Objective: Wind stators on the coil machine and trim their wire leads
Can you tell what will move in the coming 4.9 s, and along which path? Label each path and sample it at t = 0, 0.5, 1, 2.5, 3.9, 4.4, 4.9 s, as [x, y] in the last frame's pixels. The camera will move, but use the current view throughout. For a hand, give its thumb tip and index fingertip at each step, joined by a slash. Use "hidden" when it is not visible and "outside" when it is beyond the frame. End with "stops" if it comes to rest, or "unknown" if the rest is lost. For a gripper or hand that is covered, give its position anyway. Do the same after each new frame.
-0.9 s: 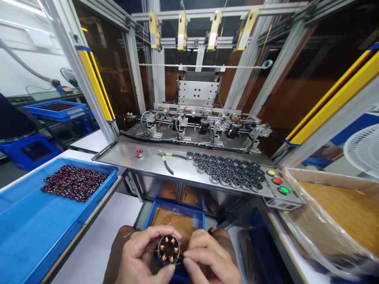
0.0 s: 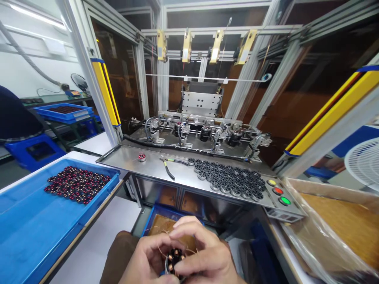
copper-wound stator: [175, 263] [178, 254] [177, 249] [181, 253] [180, 262] [187, 263] [188, 260]
left hand: [177, 282]/[185, 252] [184, 277]/[178, 238] [183, 271]/[174, 233] [185, 282]/[177, 243] outside/[170, 246] [182, 274]/[189, 258] [184, 277]/[188, 257]

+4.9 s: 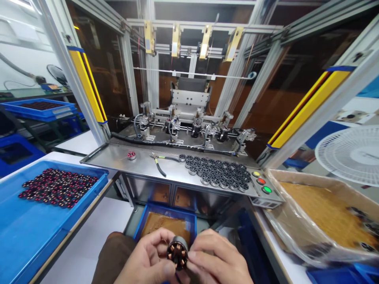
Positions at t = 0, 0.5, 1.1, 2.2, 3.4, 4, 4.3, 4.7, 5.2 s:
copper-wound stator: [178, 252] [181, 265] [182, 247] [179, 249] [181, 248] [177, 244] [179, 248] [181, 263] [166, 257]
left hand: [174, 269]/[179, 249] [177, 248]/[186, 262] [178, 257]/[188, 246] [177, 267]/[178, 240] [181, 270]/[182, 233] [179, 261]/[180, 231] [182, 266]/[181, 234] [176, 267]/[188, 245] [161, 260]/[173, 250]
right hand: [192, 264]/[188, 259] [197, 267]/[191, 267] [201, 252]/[191, 258] [199, 244]/[193, 252] [184, 257]/[186, 238] [188, 270]/[183, 257] [194, 256]/[193, 265] [189, 272]/[194, 276] [193, 281]/[183, 263]

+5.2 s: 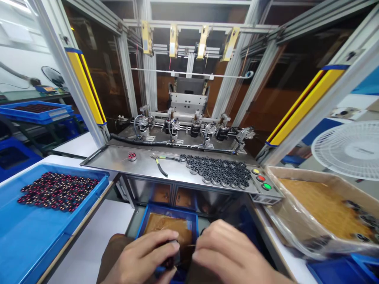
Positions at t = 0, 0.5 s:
copper-wound stator: [172, 256] [125, 245]
left hand: [168, 260]/[179, 249] [129, 254]/[129, 232]
right hand: [203, 278]/[190, 262] [160, 200]/[162, 194]

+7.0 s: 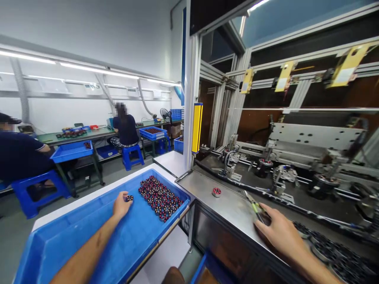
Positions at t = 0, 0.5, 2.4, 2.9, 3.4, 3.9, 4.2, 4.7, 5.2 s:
copper-wound stator: [129, 198] [137, 187] hidden hidden hidden hidden hidden hidden hidden
red-wound stator: [217, 192] [217, 192] hidden hidden outside outside outside outside outside
green-handled wire cutters: [257, 210] [251, 209] [251, 219] stops
left hand: [133, 194]/[131, 191] [141, 185]/[138, 183] unknown

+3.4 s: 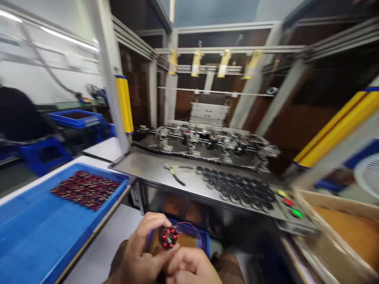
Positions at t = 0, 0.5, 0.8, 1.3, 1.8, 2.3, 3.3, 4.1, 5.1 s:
red-wound stator: [169, 237] [183, 243] [188, 257] [194, 261] [191, 267] [188, 273] [186, 269] [189, 272] [202, 274]
left hand: [174, 245]/[165, 222] [183, 251]/[176, 221] [197, 275]/[185, 228] [199, 271]/[189, 236] [199, 282]/[197, 250] [192, 283]/[195, 260] outside/[192, 253] outside/[195, 254] outside/[205, 255]
right hand: [176, 280]/[179, 277] [205, 256]/[198, 268] [198, 268]/[203, 283] [209, 266]/[214, 278] [211, 279]/[210, 280] [206, 280]/[208, 270] [205, 274]/[204, 283] outside unknown

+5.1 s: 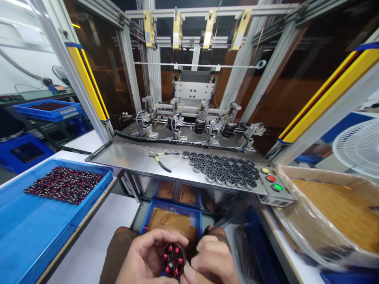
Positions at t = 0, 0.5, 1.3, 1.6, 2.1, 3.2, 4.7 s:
red-wound stator: [174, 260] [173, 253] [173, 258] [175, 252] [176, 258] [178, 260] [168, 246]
left hand: outside/[176, 241] outside/[171, 236] [161, 281]/[160, 243] [169, 270]/[175, 250] [178, 276]/[174, 246] [177, 274]/[182, 252] [161, 270]/[169, 240]

